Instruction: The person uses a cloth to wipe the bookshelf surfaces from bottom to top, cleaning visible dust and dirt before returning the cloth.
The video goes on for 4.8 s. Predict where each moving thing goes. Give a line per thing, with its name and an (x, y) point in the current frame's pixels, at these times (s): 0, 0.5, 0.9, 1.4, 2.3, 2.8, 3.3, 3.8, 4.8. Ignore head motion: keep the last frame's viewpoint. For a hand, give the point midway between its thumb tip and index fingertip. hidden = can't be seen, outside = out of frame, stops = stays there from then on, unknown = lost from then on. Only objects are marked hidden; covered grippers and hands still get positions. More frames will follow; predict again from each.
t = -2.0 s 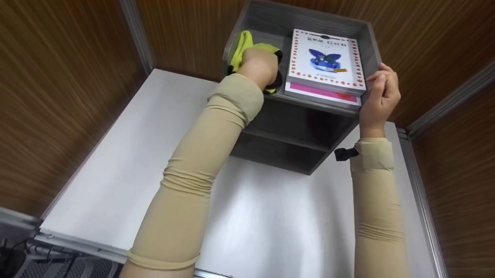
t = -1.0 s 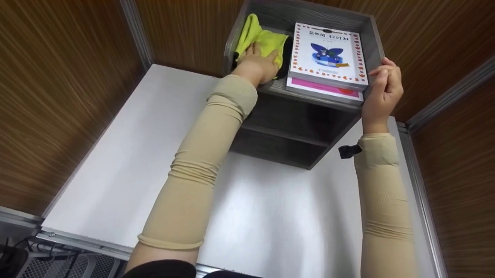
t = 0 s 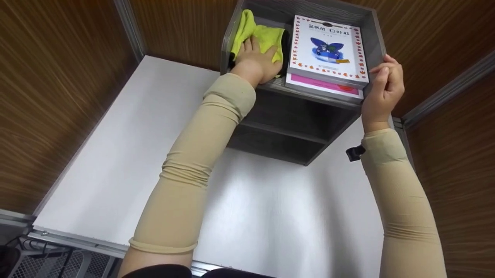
yellow-green cloth with black trim: (259, 39) (258, 44) (256, 53) (260, 42) (266, 23) (264, 26) (263, 30) (260, 32) (255, 38)
left hand: (283, 51) (284, 57) (285, 65) (287, 53) (289, 35) (287, 39) (286, 44) (284, 40) (276, 42)

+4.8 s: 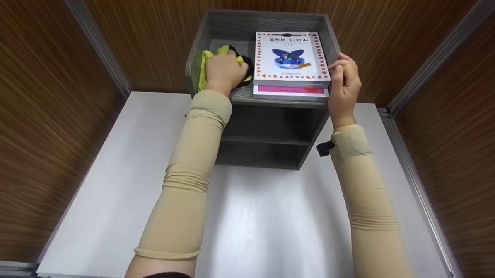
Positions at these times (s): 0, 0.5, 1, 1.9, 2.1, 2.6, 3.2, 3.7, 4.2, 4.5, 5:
yellow-green cloth with black trim: (221, 59) (223, 61) (206, 49) (204, 32) (211, 36) (213, 34) (217, 31) (211, 44) (210, 48) (212, 37) (215, 26)
left hand: (241, 59) (244, 60) (228, 67) (225, 46) (226, 59) (221, 65) (225, 49) (218, 73) (219, 74) (221, 53) (222, 36)

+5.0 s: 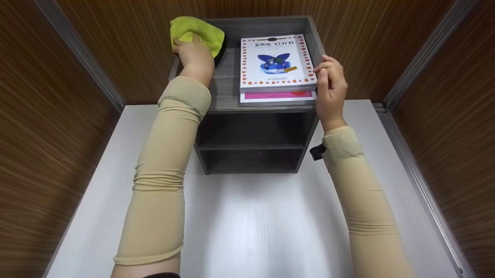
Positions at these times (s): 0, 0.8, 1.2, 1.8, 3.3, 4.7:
yellow-green cloth with black trim: (198, 36) (196, 48) (194, 59) (194, 66) (197, 69) (200, 44)
left hand: (206, 46) (205, 68) (202, 81) (198, 93) (194, 87) (206, 61)

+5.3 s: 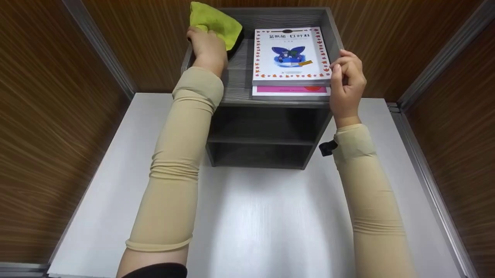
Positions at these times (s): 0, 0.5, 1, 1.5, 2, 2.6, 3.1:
yellow-green cloth with black trim: (216, 26) (216, 46) (212, 60) (211, 57) (211, 56) (214, 33) (216, 32)
left hand: (222, 48) (218, 60) (211, 67) (210, 72) (211, 67) (214, 42) (219, 44)

